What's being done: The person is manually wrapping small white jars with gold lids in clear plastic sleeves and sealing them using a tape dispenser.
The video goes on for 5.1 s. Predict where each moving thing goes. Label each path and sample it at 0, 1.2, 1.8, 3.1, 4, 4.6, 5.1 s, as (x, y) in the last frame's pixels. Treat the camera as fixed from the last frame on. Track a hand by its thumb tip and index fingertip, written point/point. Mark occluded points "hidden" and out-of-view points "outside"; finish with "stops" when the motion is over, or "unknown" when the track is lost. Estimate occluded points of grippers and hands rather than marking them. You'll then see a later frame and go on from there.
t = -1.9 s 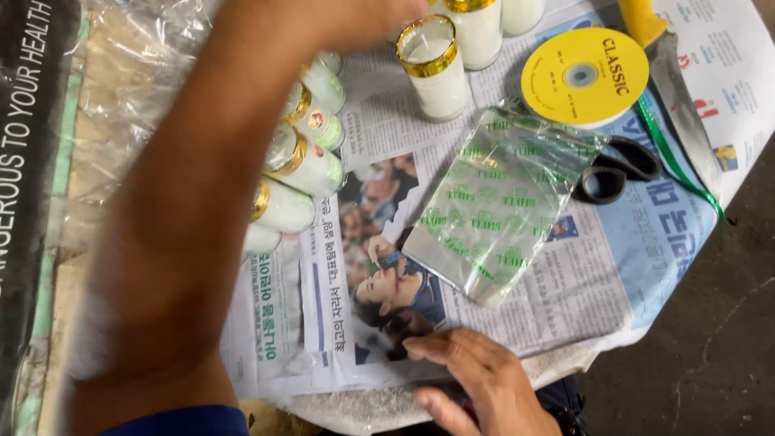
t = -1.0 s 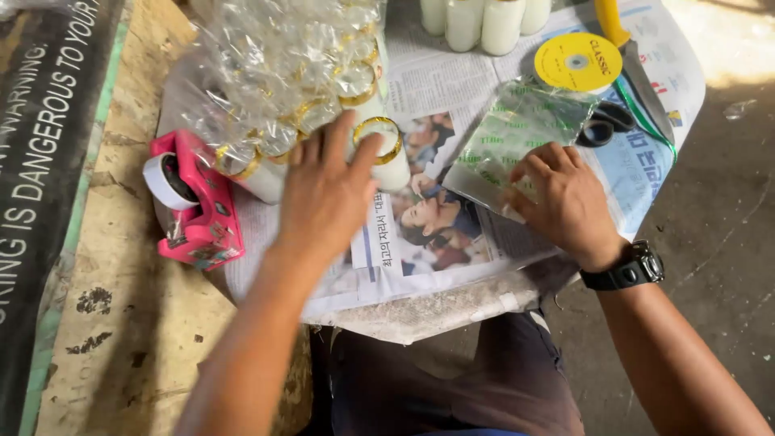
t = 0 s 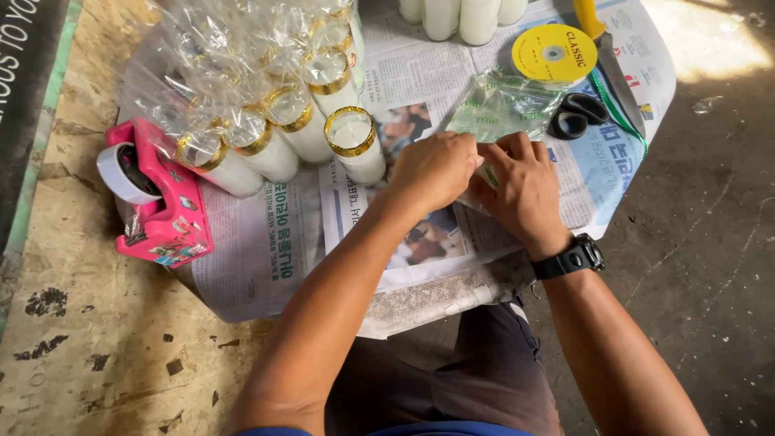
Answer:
white candle jar with gold rim: (356, 145) (356, 145) (356, 145) (356, 145) (330, 180) (401, 317) (383, 274)
clear plastic sleeve: hidden (353, 236) (394, 240) (449, 251) (410, 251) (396, 231) (404, 249)
green-printed pack of plastic sleeves: (499, 127) (474, 150) stops
left hand: (472, 160)/(466, 166) (270, 184)/(306, 191) (357, 251)/(368, 240) (383, 211)/(373, 203) (324, 222)/(312, 166) (367, 335)/(388, 273) (374, 296)/(365, 258)
right hand: (476, 181)/(481, 152) (462, 219)/(472, 132) (432, 222)/(424, 218) (502, 237)/(503, 238) (427, 250)/(422, 246) (418, 253)/(413, 246) (401, 298)/(401, 287)

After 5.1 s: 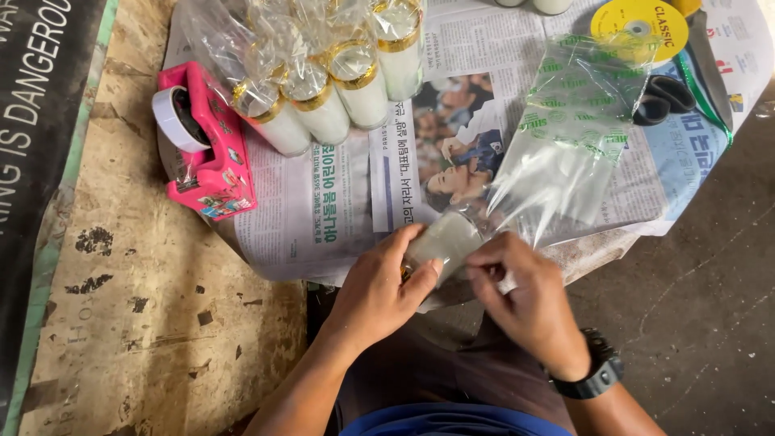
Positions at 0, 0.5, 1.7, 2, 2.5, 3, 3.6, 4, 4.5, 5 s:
white candle jar with gold rim: (441, 246) (471, 201) (448, 193) (440, 197) (420, 193) (414, 194) (414, 198) (419, 203) (424, 210) (426, 216)
clear plastic sleeve: (475, 220) (472, 216) (483, 185) (459, 196) (433, 190) (425, 192) (421, 197) (427, 202) (431, 210) (432, 215)
left hand: (440, 266)/(427, 227) (438, 208)/(439, 207) (437, 235)/(433, 171) (429, 232)/(420, 170) (373, 182)/(365, 182) (365, 179)/(364, 182) (380, 202)/(378, 196) (387, 205)/(386, 197) (390, 225)/(380, 220) (377, 216)/(371, 223)
right hand: (467, 270)/(469, 259) (507, 187)/(502, 184) (519, 182)/(543, 134) (481, 217)/(491, 154) (472, 196)/(470, 145) (454, 193)/(445, 156) (449, 198)/(458, 188) (460, 203)/(467, 204) (470, 219)/(473, 222) (486, 228)/(482, 222)

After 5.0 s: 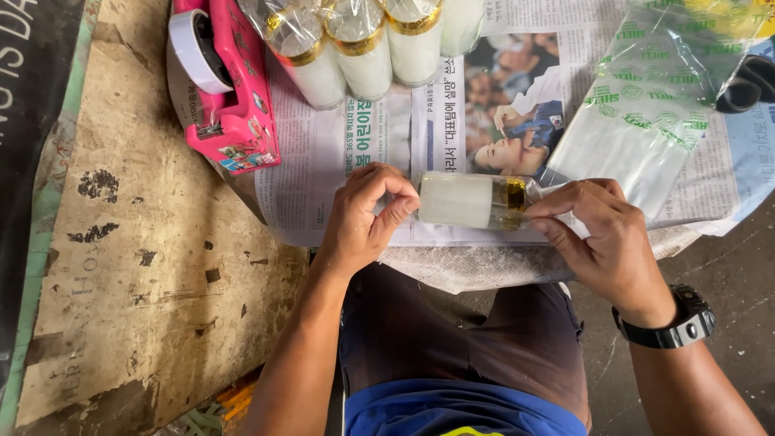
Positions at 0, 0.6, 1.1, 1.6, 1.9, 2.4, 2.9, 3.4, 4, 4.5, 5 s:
white candle jar with gold rim: (471, 201) (469, 200) (460, 185) (460, 189) (461, 190) (459, 189) (461, 186) (477, 175) (485, 176) (486, 183) (490, 184)
clear plastic sleeve: (478, 201) (474, 201) (465, 189) (463, 191) (464, 192) (462, 191) (464, 188) (483, 178) (495, 185) stops
left hand: (417, 197)/(408, 204) (419, 174)/(411, 185) (250, 120)/(247, 121) (193, 101)/(213, 120) (170, 89)/(190, 91) (197, 118)/(192, 104) (222, 158)/(225, 149) (494, 219)/(512, 220) (511, 191)/(517, 190) (512, 187)/(513, 183) (531, 175)/(517, 180)
right hand: (536, 220)/(532, 214) (522, 219)/(510, 189) (510, 214)/(509, 189) (509, 220)/(510, 202) (509, 218)/(512, 205) (507, 220)/(506, 195) (508, 215)/(510, 191) (521, 210)/(517, 181) (520, 207)/(519, 178) (520, 208)/(517, 179) (519, 212)/(520, 189)

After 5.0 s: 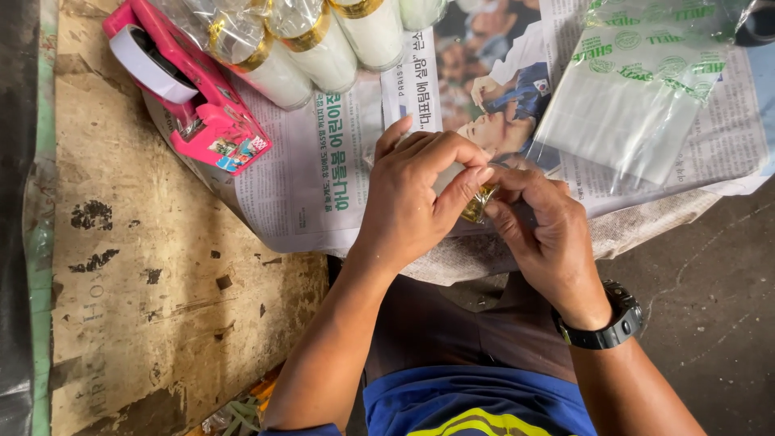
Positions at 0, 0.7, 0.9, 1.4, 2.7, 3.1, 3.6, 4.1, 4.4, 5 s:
white candle jar with gold rim: (451, 179) (439, 185) (433, 178) (444, 170) (432, 182) (427, 183) (426, 179) (422, 183) (427, 181) (430, 184)
clear plastic sleeve: (458, 183) (446, 189) (441, 183) (449, 172) (435, 183) (430, 184) (428, 180) (424, 183) (429, 182) (433, 185)
pink tape dispenser: (190, 90) (190, 90) (190, 90) (190, 90) (167, 99) (158, 99) stops
left hand: (489, 167)/(475, 174) (449, 198)/(456, 163) (480, 231)/(464, 170) (461, 223)/(418, 150) (147, 145)/(150, 137) (208, 152)/(205, 138) (250, 206)/(283, 199) (357, 148)/(391, 148) (382, 156)/(394, 162) (389, 177)/(392, 118)
right hand: (489, 204)/(487, 179) (483, 211)/(468, 170) (487, 206)/(468, 164) (494, 192)/(484, 146) (484, 210)/(475, 159) stops

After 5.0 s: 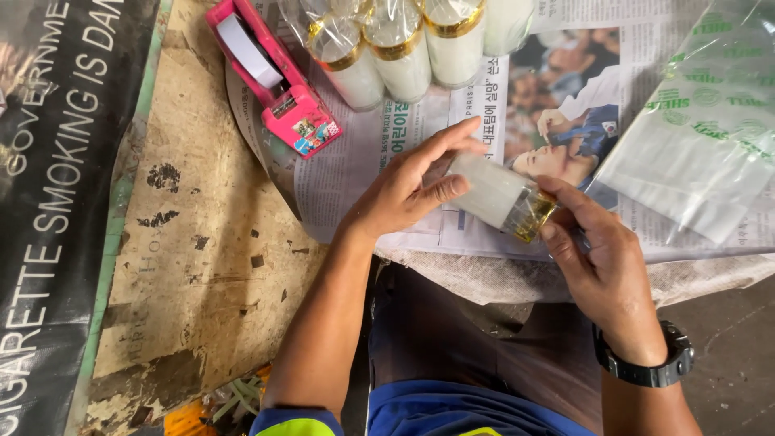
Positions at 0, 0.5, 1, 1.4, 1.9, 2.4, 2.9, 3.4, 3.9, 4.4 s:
white candle jar with gold rim: (500, 196) (492, 199) (494, 197) (493, 204) (492, 219) (485, 230) (510, 216) (559, 197) (541, 211) (525, 216)
clear plastic sleeve: (503, 197) (495, 200) (497, 198) (495, 205) (494, 220) (490, 231) (537, 223) (561, 206) (539, 229) (522, 226)
left hand: (465, 183)/(476, 128) (477, 143)/(478, 142) (482, 133)/(480, 125) (485, 145)/(493, 131) (454, 179)/(475, 169) (457, 244)/(472, 186) (464, 234)/(538, 174) (554, 214)/(546, 203) (542, 194)/(528, 184) (319, 151)/(256, 139)
right hand: (546, 226)/(541, 181) (544, 227)/(541, 180) (543, 230)/(542, 183) (543, 232)/(542, 190) (536, 245)/(533, 201) (539, 262)/(528, 221) (592, 247)/(632, 164) (533, 232)/(563, 144) (524, 232)/(559, 188) (527, 243)/(541, 212)

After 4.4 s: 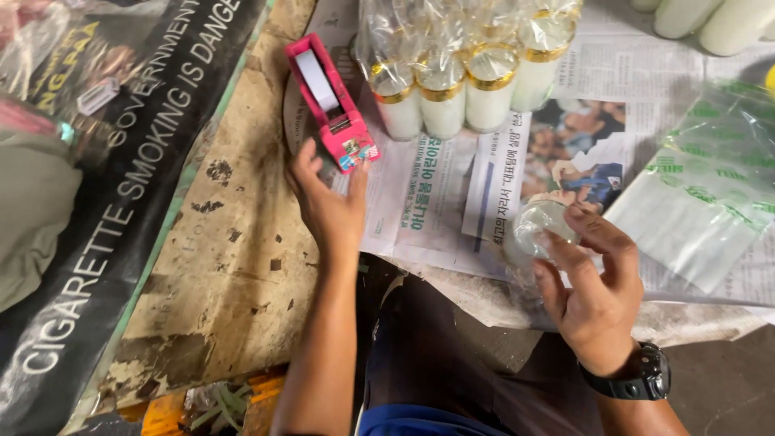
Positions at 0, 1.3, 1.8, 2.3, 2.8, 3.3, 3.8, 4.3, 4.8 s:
white candle jar with gold rim: (539, 236) (534, 244) (532, 243) (536, 228) (535, 219) (538, 221) (551, 226) (553, 227) (542, 231)
clear plastic sleeve: (535, 245) (531, 251) (527, 248) (532, 236) (531, 233) (536, 233) (547, 232) (551, 233) (540, 238)
left hand: (368, 164)/(319, 147) (295, 130)/(295, 128) (336, 155)/(340, 150) (365, 203)/(380, 208) (509, 219)/(534, 241) (530, 213)/(550, 225) (533, 235)/(562, 222) (573, 231)/(567, 200) (566, 204)/(559, 205)
right hand: (538, 259)/(553, 235) (536, 267)/(555, 238) (538, 268)/(568, 245) (537, 255)/(584, 213) (549, 240)/(564, 216) (561, 225)/(559, 217) (552, 231)/(564, 218) (555, 237)/(566, 219) (548, 243)/(566, 240)

